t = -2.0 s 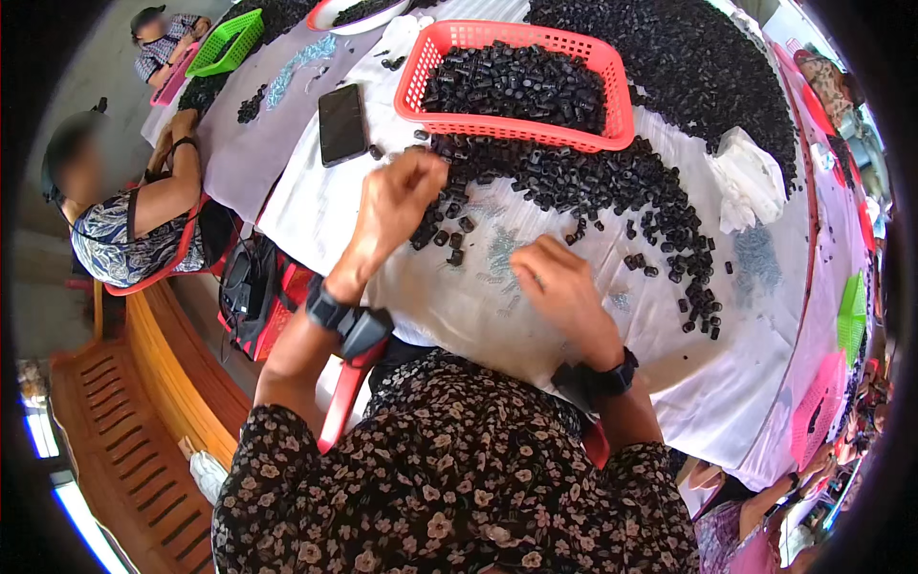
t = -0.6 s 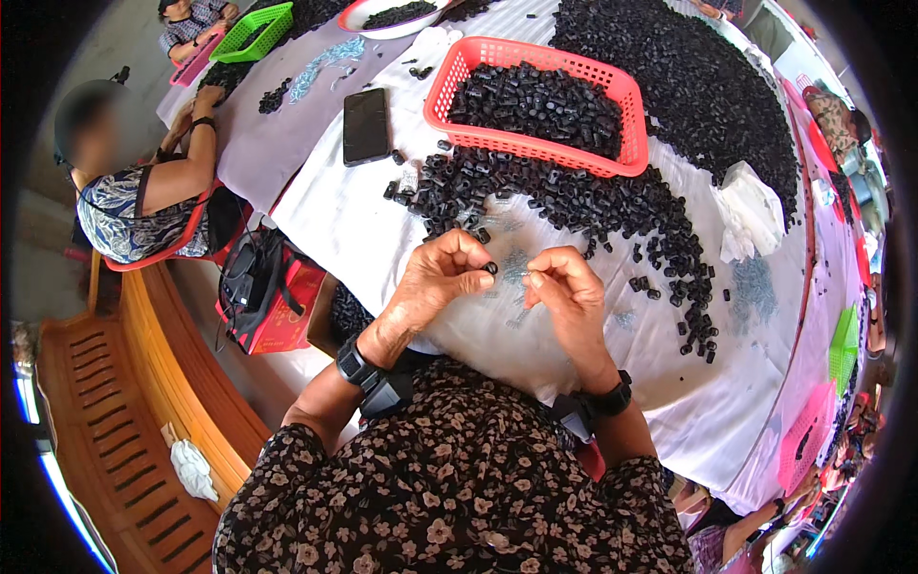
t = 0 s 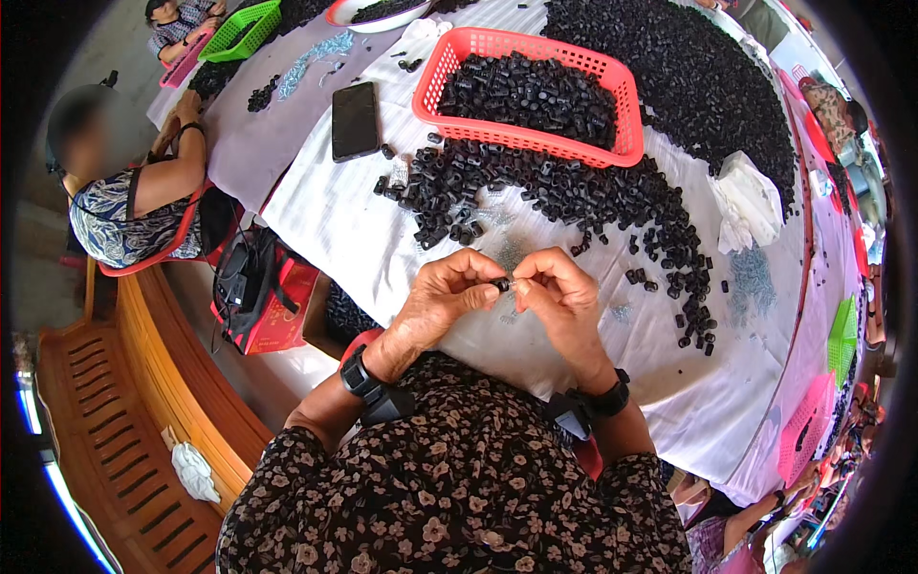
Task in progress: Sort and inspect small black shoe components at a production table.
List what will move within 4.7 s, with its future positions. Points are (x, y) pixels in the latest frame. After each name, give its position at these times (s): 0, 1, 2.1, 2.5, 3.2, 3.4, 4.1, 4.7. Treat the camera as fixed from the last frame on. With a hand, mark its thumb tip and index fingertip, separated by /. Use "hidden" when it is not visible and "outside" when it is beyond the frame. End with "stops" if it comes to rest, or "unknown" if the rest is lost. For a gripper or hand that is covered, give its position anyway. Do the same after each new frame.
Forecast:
small black plastic insert: hidden hidden hidden hidden hidden (583, 246) (514, 290) hidden
left hand: (497, 292)/(501, 277) (495, 306)/(497, 298) (492, 303)/(492, 288) (488, 306)/(491, 292) (486, 290)/(492, 282) (484, 291)/(489, 281) (500, 295)/(504, 288) (503, 295)/(502, 292)
right hand: (519, 284)/(520, 275) (511, 300)/(512, 296) (500, 297)/(511, 301) (568, 264)/(573, 260) (594, 258)/(589, 250) (593, 252)/(588, 242) (522, 289)/(519, 283) (519, 293)/(511, 276)

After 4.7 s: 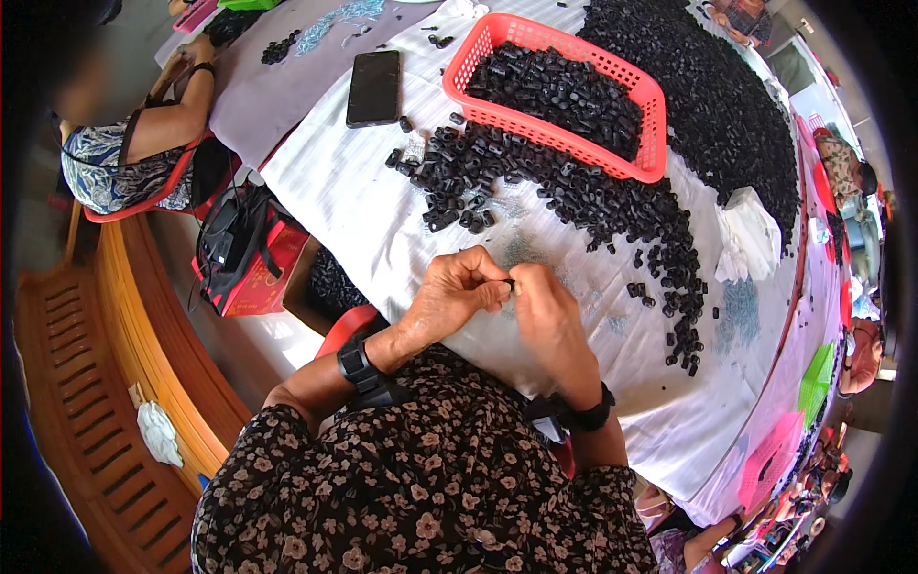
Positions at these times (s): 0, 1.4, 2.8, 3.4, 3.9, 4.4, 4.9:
left hand: (507, 289)/(506, 287) (514, 267)/(511, 274) (510, 268)/(506, 274) (507, 282)/(505, 284) (533, 77)/(521, 76) (419, 250)/(423, 241) (466, 277)/(467, 271)
right hand: (523, 290)/(519, 272) (513, 280)/(523, 249) (509, 282)/(518, 250) (502, 288)/(517, 260) (552, 264)/(570, 241) (509, 280)/(503, 269) (507, 289)/(505, 276)

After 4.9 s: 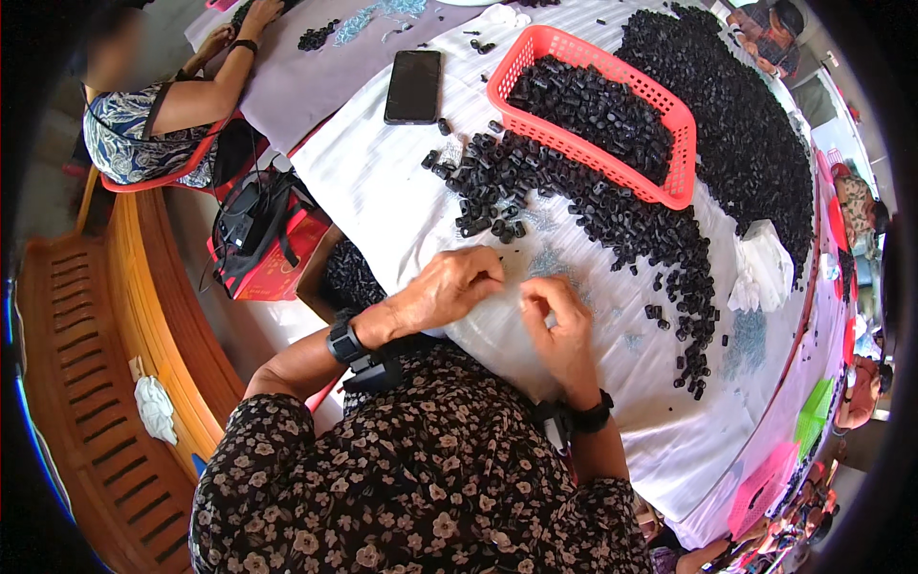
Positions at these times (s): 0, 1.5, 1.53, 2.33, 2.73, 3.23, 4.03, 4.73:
small black plastic shell: hidden (480, 233) (482, 234) (531, 295) (518, 275) (526, 291) (529, 299) (532, 304)
left hand: (494, 285)/(496, 279) (470, 226)/(472, 215) (476, 229)/(477, 217) (527, 301)/(534, 287) (514, 285)/(514, 272) (522, 302)/(523, 289) (525, 306)/(527, 299) (529, 313)/(535, 304)
right hand: (534, 300)/(534, 288) (547, 289)/(548, 287) (548, 289)/(549, 286) (551, 295)/(556, 288) (543, 297)/(547, 291) (554, 292)/(555, 286) (548, 303)/(547, 289) (540, 308)/(546, 312)

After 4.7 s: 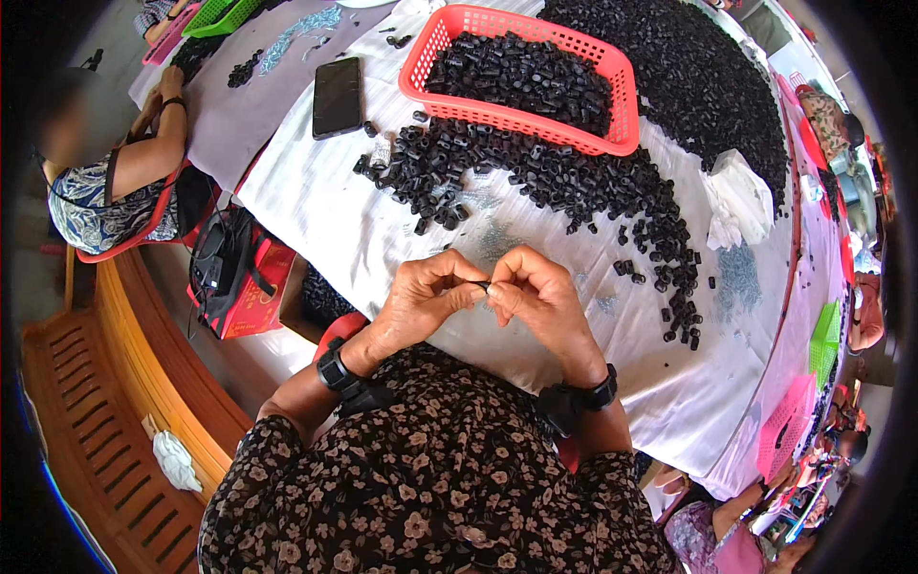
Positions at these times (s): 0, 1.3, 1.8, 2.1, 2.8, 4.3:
small black plastic insert: hidden hidden hidden hidden (530, 252) (494, 274)
right hand: (489, 288)/(498, 291) (494, 281)/(503, 288) (592, 231)/(602, 225) (595, 231)/(601, 223) (537, 256)/(537, 240) (502, 277)/(503, 272)

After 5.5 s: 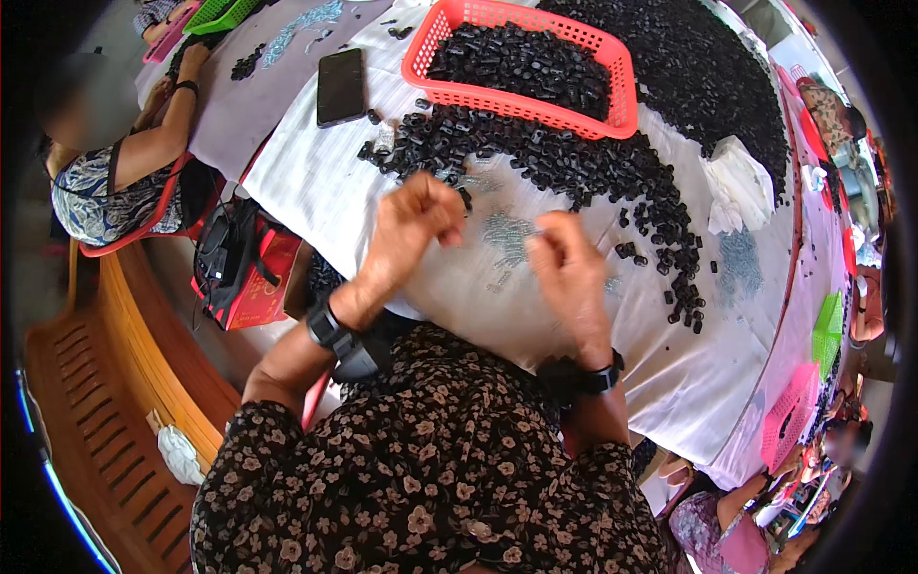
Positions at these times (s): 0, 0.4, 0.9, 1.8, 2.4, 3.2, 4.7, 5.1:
tiny bluish metal spring: hidden hidden hidden (494, 266) (511, 249) (534, 251) (520, 250) (512, 256)
left hand: (459, 202)/(457, 209) (491, 64)/(487, 57) (431, 245)/(432, 236) (482, 252)/(480, 256) (461, 202)/(467, 200) (504, 249)/(514, 243) (507, 264)/(498, 253) (502, 263)/(499, 253)
right hand: (535, 242)/(544, 227) (563, 231)/(563, 224) (526, 246)/(523, 240) (504, 264)/(505, 256) (516, 255)/(518, 251) (544, 249)/(547, 237) (526, 252)/(531, 242) (521, 256)/(522, 247)

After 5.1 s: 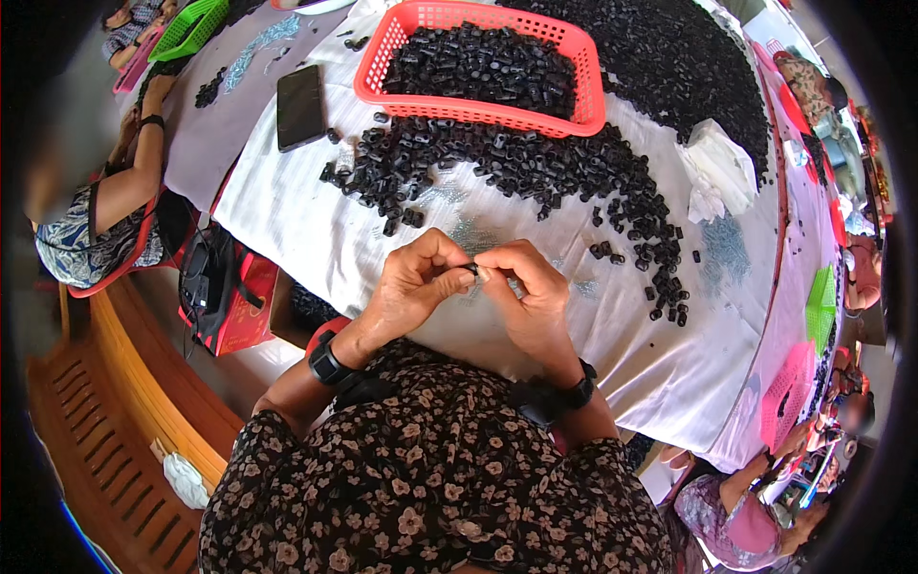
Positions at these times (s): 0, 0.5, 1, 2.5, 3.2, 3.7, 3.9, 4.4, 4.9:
small black plastic shell: (470, 268) (476, 286) (481, 287) (460, 272) (449, 258) (441, 249) (439, 246) hidden hidden
left hand: (468, 278)/(465, 268) (473, 293)/(472, 284) (477, 295)/(481, 280) (457, 279)/(460, 272) (450, 266)/(449, 269) (446, 258)/(446, 262) (429, 246)/(427, 250) (406, 123)/(393, 121) (411, 157)/(418, 138)
right hand: (488, 269)/(487, 260) (485, 281)/(489, 282) (598, 226)/(605, 219) (475, 267)/(471, 259) (449, 275)/(444, 246) (444, 268)/(437, 243) (451, 263)/(466, 231) (541, 214)/(559, 209) (548, 215)/(550, 202)

